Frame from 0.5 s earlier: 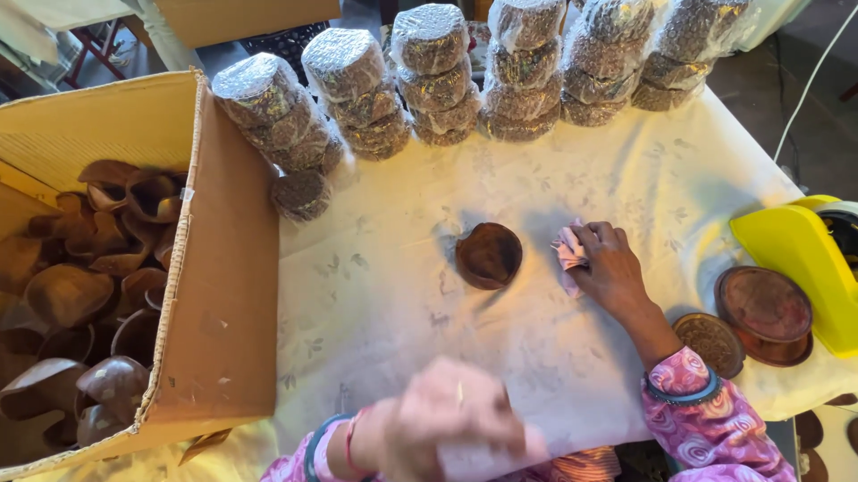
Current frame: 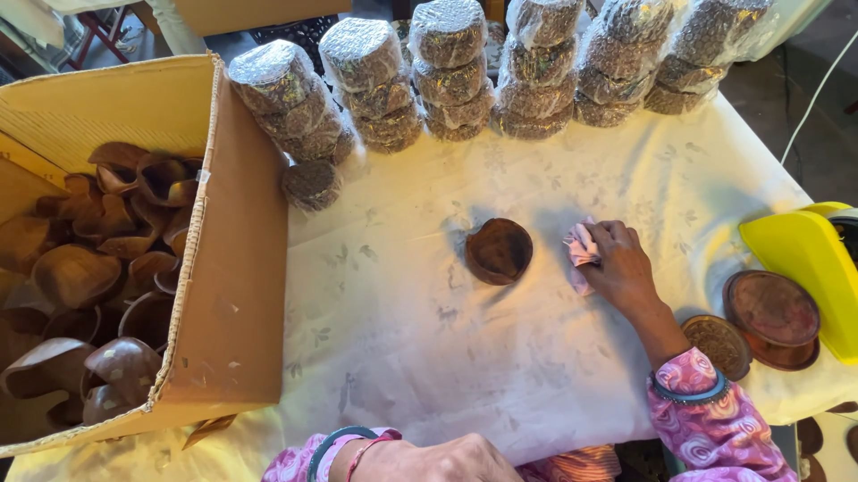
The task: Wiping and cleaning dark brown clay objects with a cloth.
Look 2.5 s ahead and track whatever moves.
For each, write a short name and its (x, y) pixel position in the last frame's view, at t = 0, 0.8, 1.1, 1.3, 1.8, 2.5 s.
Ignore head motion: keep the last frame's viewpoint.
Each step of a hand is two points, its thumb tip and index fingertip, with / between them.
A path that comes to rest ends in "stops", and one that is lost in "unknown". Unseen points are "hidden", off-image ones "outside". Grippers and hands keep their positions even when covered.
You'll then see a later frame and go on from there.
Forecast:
dark brown clay bowl: (497, 252) (497, 252) (497, 255) (502, 258) (461, 270) (104, 311)
pink cloth: (581, 250) (607, 237) (628, 258) stops
right hand: (583, 267)/(585, 226) (601, 258)/(620, 207) (591, 247)/(609, 198) (574, 249)/(583, 202) (548, 247)/(552, 215) (551, 252)/(557, 224)

